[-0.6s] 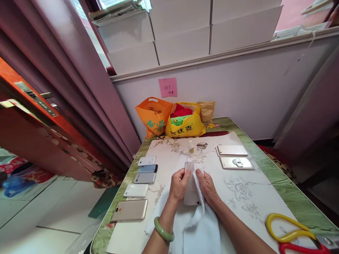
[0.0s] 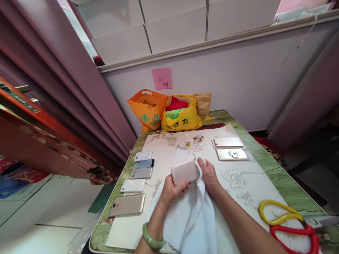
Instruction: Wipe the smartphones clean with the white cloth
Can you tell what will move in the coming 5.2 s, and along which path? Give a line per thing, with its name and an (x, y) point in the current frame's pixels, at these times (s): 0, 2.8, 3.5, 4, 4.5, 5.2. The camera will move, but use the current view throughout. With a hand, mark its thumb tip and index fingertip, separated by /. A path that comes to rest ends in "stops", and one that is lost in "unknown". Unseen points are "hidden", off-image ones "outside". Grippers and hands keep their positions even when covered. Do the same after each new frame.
white smartphone: (185, 173) (179, 179) stops
white cloth: (192, 215) (190, 221) (188, 225) (189, 221) (188, 219) (186, 219)
left hand: (187, 179)/(187, 181) (176, 169)/(183, 167) unknown
right hand: (199, 159)/(197, 163) (175, 186)/(176, 166) (172, 198)/(168, 178) (178, 179)/(180, 162) (170, 181)/(170, 164) (190, 157)/(192, 156)

